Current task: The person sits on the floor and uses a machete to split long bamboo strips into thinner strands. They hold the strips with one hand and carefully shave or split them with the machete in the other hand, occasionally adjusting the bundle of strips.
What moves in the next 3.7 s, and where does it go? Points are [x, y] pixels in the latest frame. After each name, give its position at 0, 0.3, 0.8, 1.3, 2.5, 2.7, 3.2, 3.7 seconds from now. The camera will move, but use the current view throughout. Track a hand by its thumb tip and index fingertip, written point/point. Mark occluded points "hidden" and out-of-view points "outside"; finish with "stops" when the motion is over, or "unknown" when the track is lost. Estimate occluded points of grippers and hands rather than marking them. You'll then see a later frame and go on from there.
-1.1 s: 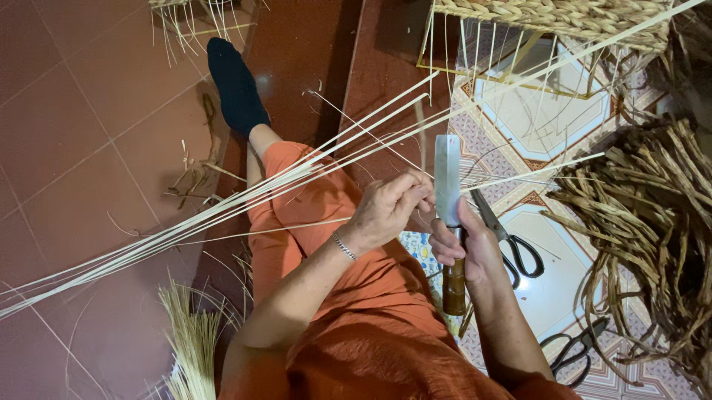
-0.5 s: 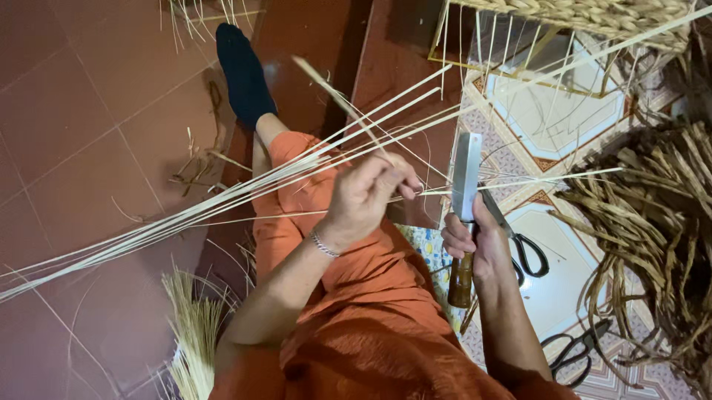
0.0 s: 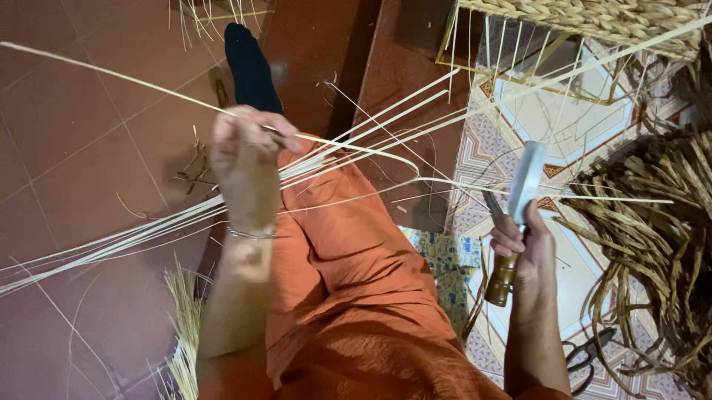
machete with wooden handle: [516, 222] [549, 216] [548, 205] [420, 224] [489, 226] [452, 238] [431, 272] [392, 337]
long thin bamboo strip: [362, 150] [350, 139] [325, 89] [389, 63] [387, 217] [338, 234] [422, 326] [302, 348]
left hand: [244, 116]/[262, 126] [138, 96]/[161, 104] [135, 56]/[170, 58] [363, 61]/[388, 37] [398, 218]/[400, 218] [337, 241]/[342, 235] [217, 321]/[225, 315] [217, 336]/[221, 335]
right hand: [536, 198]/[507, 199] [573, 190]/[543, 192] [579, 187]/[535, 170] [436, 195]/[409, 204] [510, 204]/[469, 206] [463, 229]/[428, 237] [245, 104]/[243, 114] [386, 285]/[329, 301]

